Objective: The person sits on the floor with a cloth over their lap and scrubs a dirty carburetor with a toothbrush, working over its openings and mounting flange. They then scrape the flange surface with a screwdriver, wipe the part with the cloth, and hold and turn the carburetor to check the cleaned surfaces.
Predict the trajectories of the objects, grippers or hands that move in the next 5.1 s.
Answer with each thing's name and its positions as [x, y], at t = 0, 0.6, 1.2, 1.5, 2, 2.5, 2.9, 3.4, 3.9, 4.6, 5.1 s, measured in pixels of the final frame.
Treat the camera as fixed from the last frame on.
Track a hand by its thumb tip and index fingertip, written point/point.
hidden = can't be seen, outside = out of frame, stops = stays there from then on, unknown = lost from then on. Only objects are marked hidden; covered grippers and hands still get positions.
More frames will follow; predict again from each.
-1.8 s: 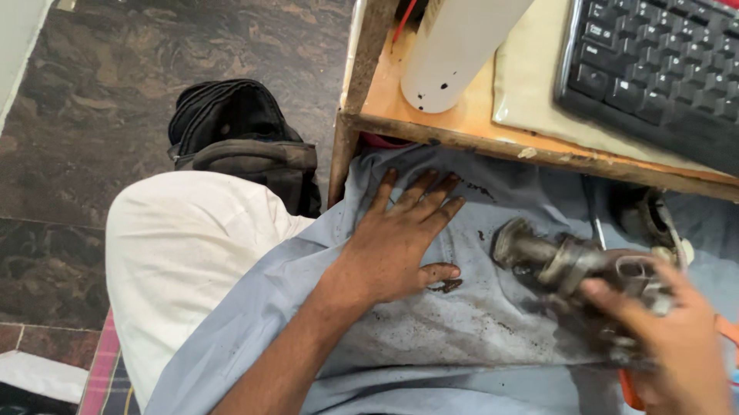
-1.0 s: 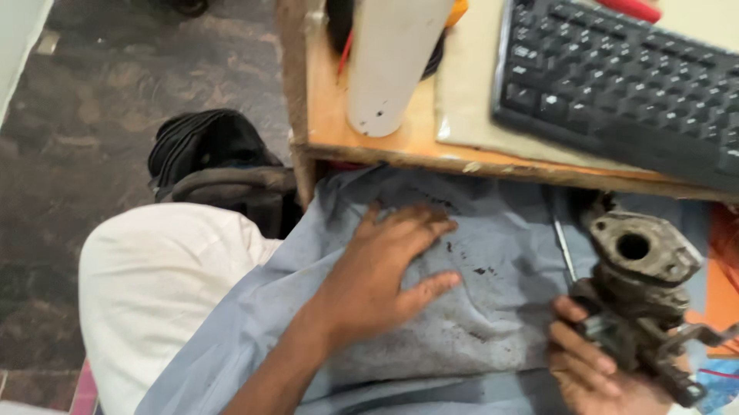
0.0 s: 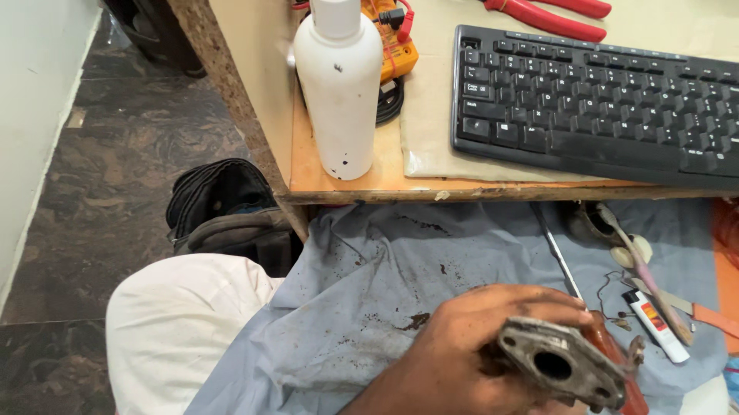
dirty metal carburetor: [560, 369] [521, 317] [459, 308] [458, 308] [462, 307] [463, 307] [464, 307] [461, 307] [455, 310] [472, 299] [474, 303]
pink and white toothbrush: [644, 272] [644, 272] [644, 272] [644, 272] [642, 273] [636, 265] [658, 270] [685, 264] [656, 250] [583, 295] [586, 277]
left hand: [566, 404]/[578, 325] [534, 298]/[531, 277] [478, 290]/[478, 270] [479, 295]/[479, 272] [481, 293]/[487, 274] [480, 294]/[488, 272] [481, 293]/[488, 272] [479, 294]/[487, 274] [471, 297]/[478, 276] [490, 280]/[495, 264] [493, 293]/[495, 268]
right hand: [589, 324]/[560, 307] [538, 327]/[524, 306] [659, 335]/[670, 321] [674, 316]/[686, 300] [645, 299]/[658, 281] [628, 276]/[649, 256] [657, 287]/[666, 259] [674, 268]/[683, 243] [653, 273]/[638, 253] [598, 324]/[588, 295] [605, 302]/[586, 277]

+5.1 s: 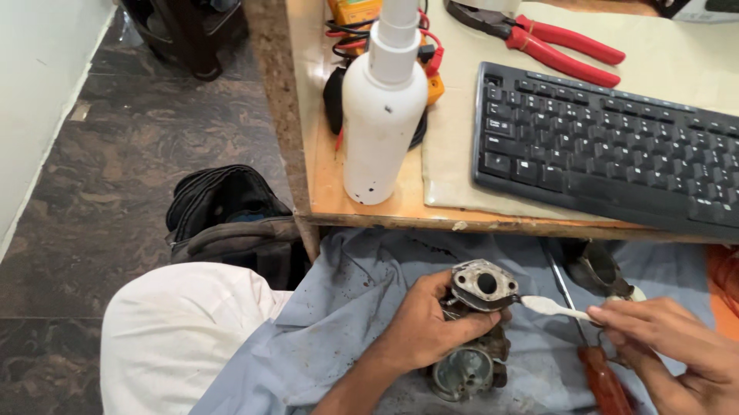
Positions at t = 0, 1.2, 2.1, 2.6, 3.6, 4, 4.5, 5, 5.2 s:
dirty metal carburetor: [476, 330] [478, 332] [480, 336] [480, 339] [480, 338] [483, 339] [475, 343] [467, 349] [467, 347]
pink and white toothbrush: [600, 319] [584, 338] [551, 335] [571, 343] [581, 328] [614, 346] [545, 306] [564, 322] [515, 301]
left hand: [496, 321]/[499, 296] [494, 332]/[502, 299] [497, 339]/[504, 303] [501, 340]/[507, 309] [501, 342]/[510, 313] [503, 342]/[513, 315] [495, 345]/[505, 316] [485, 351]/[493, 312] [479, 345]/[484, 299]
right hand: [604, 336]/[586, 310] [612, 373]/[559, 321] [602, 376]/[562, 325] [601, 374]/[565, 325] [604, 364]/[592, 332] [624, 376]/[599, 321] [585, 347]/[572, 312] [601, 366]/[576, 320] [563, 337]/[522, 290]

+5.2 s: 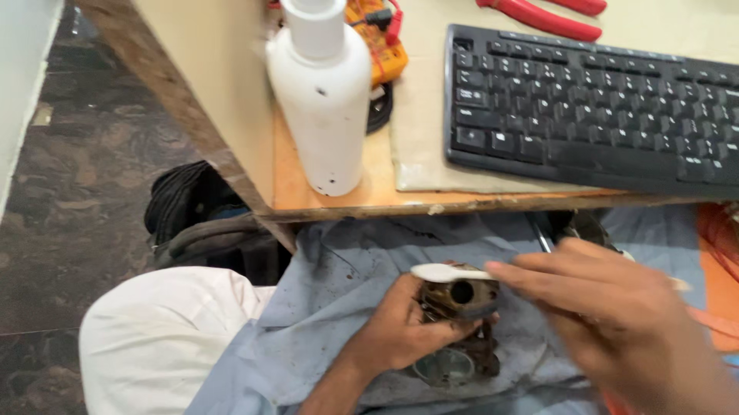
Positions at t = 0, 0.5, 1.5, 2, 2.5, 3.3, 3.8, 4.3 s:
dirty metal carburetor: [457, 325] [458, 323] [466, 320] [464, 318] [463, 279] [468, 323] [452, 319] [440, 319]
pink and white toothbrush: [502, 276] [500, 256] [515, 309] [547, 309] [578, 317] [611, 325] [647, 321] [682, 324]
left hand: [469, 323]/[473, 276] [473, 321]/[477, 279] [482, 322]/[487, 285] [480, 320]/[486, 288] [469, 282]/[467, 257] [487, 330]/[491, 295] [452, 329]/[443, 248] [449, 317]/[453, 284]
right hand: [553, 307]/[509, 264] [539, 283]/[490, 244] [562, 336]/[530, 298] [565, 337]/[539, 296] unknown

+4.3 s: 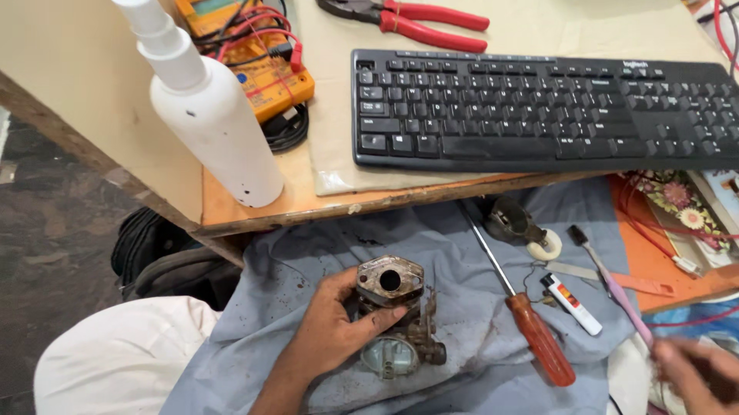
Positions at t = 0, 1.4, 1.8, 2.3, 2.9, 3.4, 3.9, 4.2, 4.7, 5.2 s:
dirty metal carburetor: [395, 318] [419, 271] [420, 273] [420, 298] hidden hidden [409, 318] [421, 312] [391, 307] [405, 328]
stained blue-grey cloth: [462, 329] [462, 329] [391, 379] [403, 357] [379, 346] [346, 358] [402, 367] [361, 379] [391, 375] [394, 375]
left hand: [402, 314]/[405, 284] [421, 268]/[422, 252] [422, 269]/[422, 250] [424, 300]/[426, 275] [409, 319]/[419, 287] [390, 294]/[407, 285] [412, 330]/[415, 302] [395, 352]/[406, 308] [390, 323]/[397, 297] [405, 340]/[405, 310]
right hand: [650, 346]/[652, 337] outside outside outside [425, 282]/[459, 223] [378, 292]/[352, 231] [499, 364]/[512, 346] [398, 320]/[420, 271] [462, 301]/[447, 280] [507, 365]/[520, 350]

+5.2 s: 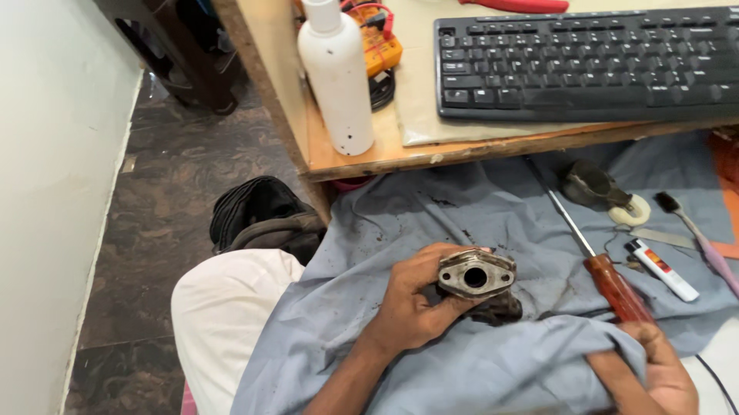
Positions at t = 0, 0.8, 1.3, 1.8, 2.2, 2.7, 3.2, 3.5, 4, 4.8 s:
dirty metal carburetor: [480, 287] [485, 289] [482, 285] [497, 293] [473, 265] [482, 275] [495, 255] [495, 244] [533, 217] [539, 226]
stained blue-grey cloth: [468, 334] [449, 324] [372, 285] [372, 285] [372, 285] [372, 285] [372, 285] [372, 285] [372, 285] [433, 296]
left hand: [480, 299]/[481, 269] [487, 321]/[490, 264] [486, 291]/[488, 263] [483, 307]/[502, 271] [479, 266]/[476, 241] [484, 277]/[485, 252] [503, 257]/[523, 222] [510, 257]/[523, 217] [543, 267]/[482, 187] [487, 397]/[480, 394]
right hand: [586, 345]/[601, 331] [460, 341]/[473, 334] [481, 348]/[499, 274] [502, 336]/[526, 312] [566, 333]/[514, 303] [576, 315]/[550, 273] [546, 275]/[524, 209] [498, 242]/[493, 174] [521, 207]/[583, 166] [605, 225]/[592, 191]

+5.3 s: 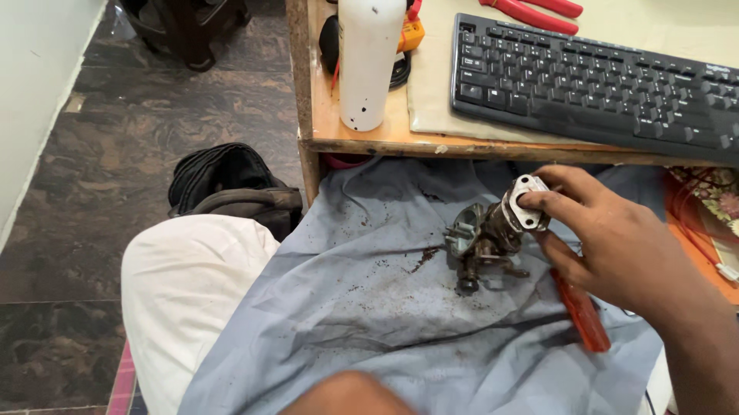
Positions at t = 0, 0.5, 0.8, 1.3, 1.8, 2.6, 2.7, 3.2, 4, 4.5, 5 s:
dirty metal carburetor: [493, 235] [497, 235] [491, 234] [505, 248] [532, 251] [535, 255] [530, 255] [522, 257] [493, 219] [480, 255] [459, 262]
stained blue-grey cloth: [421, 294] [429, 291] [423, 291] [463, 315] stops
left hand: outside outside outside [603, 399]/[588, 350] [529, 273]/[545, 233] [520, 272]/[545, 236] [519, 273]/[545, 236] [513, 276]/[538, 237] [523, 231]/[512, 205] [440, 200]/[499, 205] [418, 218]/[485, 218]
right hand: [540, 246]/[530, 205] [561, 232]/[541, 204] [557, 236]/[536, 207] [574, 272]/[559, 248] [576, 292]/[585, 279] [643, 245]/[600, 238] [634, 259]/[592, 252] [613, 279]/[607, 275] [541, 339]/[545, 318] [483, 340]/[490, 327] [463, 353]/[475, 321]

